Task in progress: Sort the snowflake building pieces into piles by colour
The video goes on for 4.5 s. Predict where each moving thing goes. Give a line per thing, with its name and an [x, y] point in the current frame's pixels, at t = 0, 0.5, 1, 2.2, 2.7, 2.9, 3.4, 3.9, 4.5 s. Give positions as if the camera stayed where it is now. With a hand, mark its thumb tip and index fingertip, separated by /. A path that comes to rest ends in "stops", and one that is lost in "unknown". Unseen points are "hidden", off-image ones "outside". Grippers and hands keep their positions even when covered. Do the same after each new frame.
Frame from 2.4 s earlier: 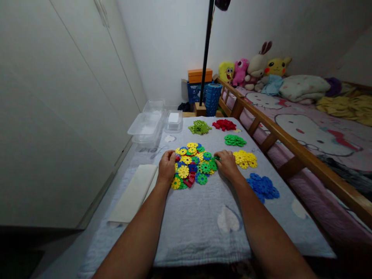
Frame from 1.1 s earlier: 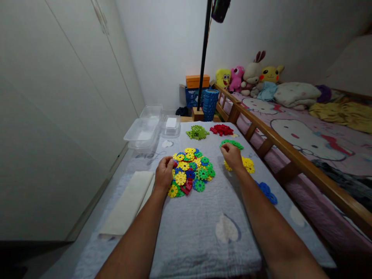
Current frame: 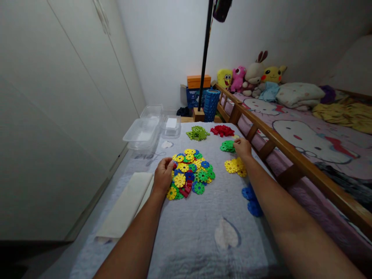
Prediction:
green snowflake piece: [210, 174] [210, 174] [210, 172] [238, 147] [237, 148] hidden hidden hidden hidden
green snowflake piece: [202, 176] [202, 176] [202, 176] [202, 176] [202, 176] [202, 176] [202, 176] [203, 176] [211, 159]
right hand: [235, 144]/[233, 144] [230, 146]/[228, 146] [214, 176]/[206, 169] [235, 142]/[239, 141] [236, 146]/[239, 143] [231, 145]/[233, 143] [206, 183]/[202, 172] [208, 180]/[204, 176] [214, 157]/[212, 160]

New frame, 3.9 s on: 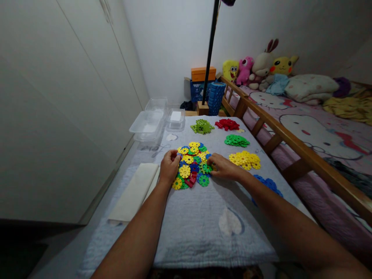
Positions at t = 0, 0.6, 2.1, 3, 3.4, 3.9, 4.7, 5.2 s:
green snowflake piece: [208, 168] [216, 152] hidden hidden hidden hidden hidden hidden
small lime green piece: hidden [208, 167] [210, 165] [210, 130] hidden hidden hidden hidden
left hand: [180, 155]/[179, 153] [180, 155]/[179, 153] [180, 156]/[179, 153] [180, 156]/[179, 153] [181, 156]/[180, 153] [170, 150]/[177, 152] [176, 151]/[182, 151] [176, 150]/[180, 151]
right hand: [213, 172]/[209, 168] [219, 150]/[217, 153] [213, 173]/[210, 165] [209, 131]/[212, 129] [210, 136]/[211, 133] [197, 161]/[197, 153] [201, 165]/[199, 163] [201, 155]/[198, 150]

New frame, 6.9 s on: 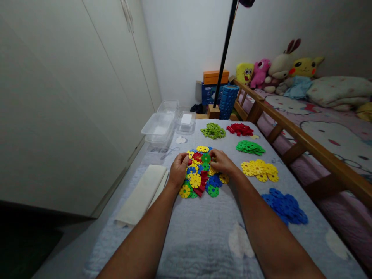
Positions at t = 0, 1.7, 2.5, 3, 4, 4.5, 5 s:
green snowflake piece: [206, 158] [247, 141] hidden hidden hidden hidden hidden
red snowflake piece: [197, 157] [197, 157] [197, 157] [197, 157] [252, 132] hidden hidden
right hand: [211, 163]/[209, 158] [245, 136]/[245, 136] [242, 143]/[242, 142] [212, 150]/[212, 151] [250, 129]/[249, 130] unknown

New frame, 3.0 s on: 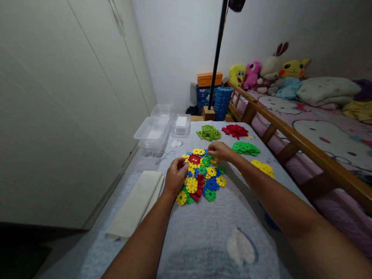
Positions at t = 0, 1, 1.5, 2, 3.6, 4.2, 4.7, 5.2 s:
red snowflake piece: [195, 160] [246, 133] hidden hidden hidden hidden hidden hidden
left hand: [188, 165]/[186, 161] [184, 161]/[183, 159] [185, 161]/[184, 159] [186, 161]/[184, 159] [180, 159]/[180, 158] [183, 161]/[181, 158] stops
right hand: [208, 152]/[208, 154] [244, 130]/[244, 130] unknown

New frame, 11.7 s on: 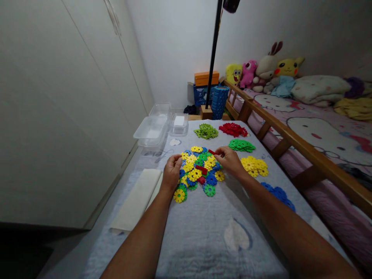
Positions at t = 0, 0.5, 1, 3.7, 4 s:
flat red building piece: [213, 153] [242, 131] [242, 131] hidden hidden
right hand: [217, 156]/[215, 155] [241, 129]/[240, 129] [242, 127]/[239, 129] [237, 131]/[238, 129] [215, 162]/[215, 162]

